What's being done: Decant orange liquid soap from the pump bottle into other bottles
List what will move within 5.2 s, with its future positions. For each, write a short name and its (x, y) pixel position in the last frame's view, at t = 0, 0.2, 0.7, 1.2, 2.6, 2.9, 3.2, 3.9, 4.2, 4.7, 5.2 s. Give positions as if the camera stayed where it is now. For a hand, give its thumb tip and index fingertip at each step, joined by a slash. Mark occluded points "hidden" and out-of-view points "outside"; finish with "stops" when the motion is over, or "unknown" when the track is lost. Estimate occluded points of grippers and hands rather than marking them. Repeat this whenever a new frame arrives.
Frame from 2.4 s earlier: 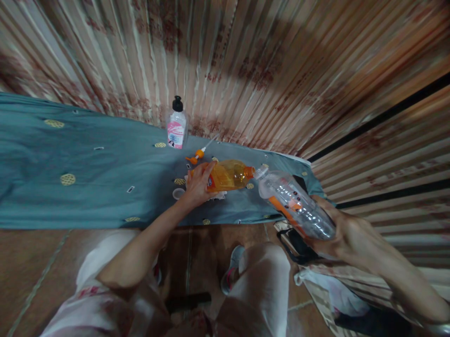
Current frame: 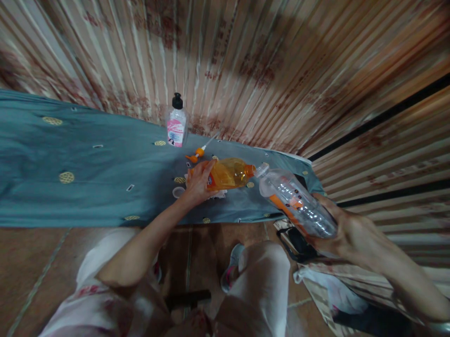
large clear bottle with orange label: (297, 203) (297, 203) (297, 202) (297, 202) (298, 202) (298, 202) (298, 202) (297, 202) (290, 205) (262, 205) hidden
right hand: (310, 233)/(305, 201) (311, 234)/(304, 200) (310, 234)/(304, 203) (311, 233)/(305, 202) (312, 233)/(306, 202) (312, 233)/(305, 203) (311, 234)/(304, 202) (311, 232)/(305, 199) (300, 234)/(300, 198) (255, 231)/(268, 203) unknown

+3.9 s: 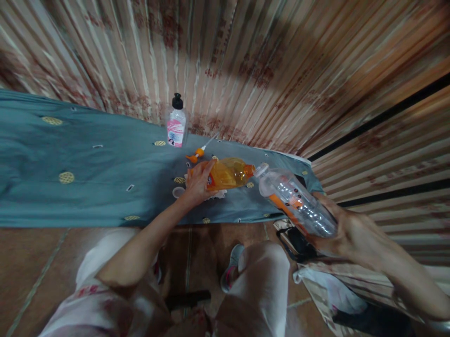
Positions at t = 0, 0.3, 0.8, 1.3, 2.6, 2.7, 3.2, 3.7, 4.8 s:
orange liquid soap bottle: (222, 174) (221, 174) (218, 171) (217, 169) (207, 161) (208, 161) (208, 163) hidden hidden
large clear bottle with orange label: (297, 202) (290, 205) (262, 205) hidden (249, 171) (248, 171) (255, 173) (109, 135) hidden
left hand: (217, 190)/(215, 161) (216, 190)/(214, 160) (215, 187)/(211, 158) (214, 186)/(209, 155) (211, 181)/(196, 151) (211, 181)/(198, 153) (212, 181)/(200, 157) unknown
right hand: (310, 232)/(305, 199) (299, 234)/(300, 199) (255, 231)/(267, 203) unknown

